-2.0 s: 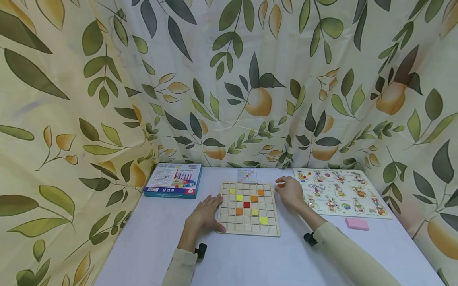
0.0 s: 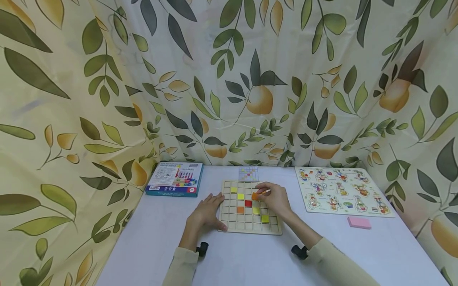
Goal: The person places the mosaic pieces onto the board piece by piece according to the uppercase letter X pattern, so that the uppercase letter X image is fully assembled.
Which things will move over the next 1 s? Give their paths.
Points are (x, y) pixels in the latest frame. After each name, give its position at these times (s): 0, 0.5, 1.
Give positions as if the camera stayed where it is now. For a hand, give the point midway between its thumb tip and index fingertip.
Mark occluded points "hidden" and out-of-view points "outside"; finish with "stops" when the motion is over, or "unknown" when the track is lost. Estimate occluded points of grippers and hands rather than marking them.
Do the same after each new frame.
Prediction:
orange square mosaic tile: (255, 196) (243, 206) (234, 215)
right hand: (264, 192) (253, 202) (243, 209)

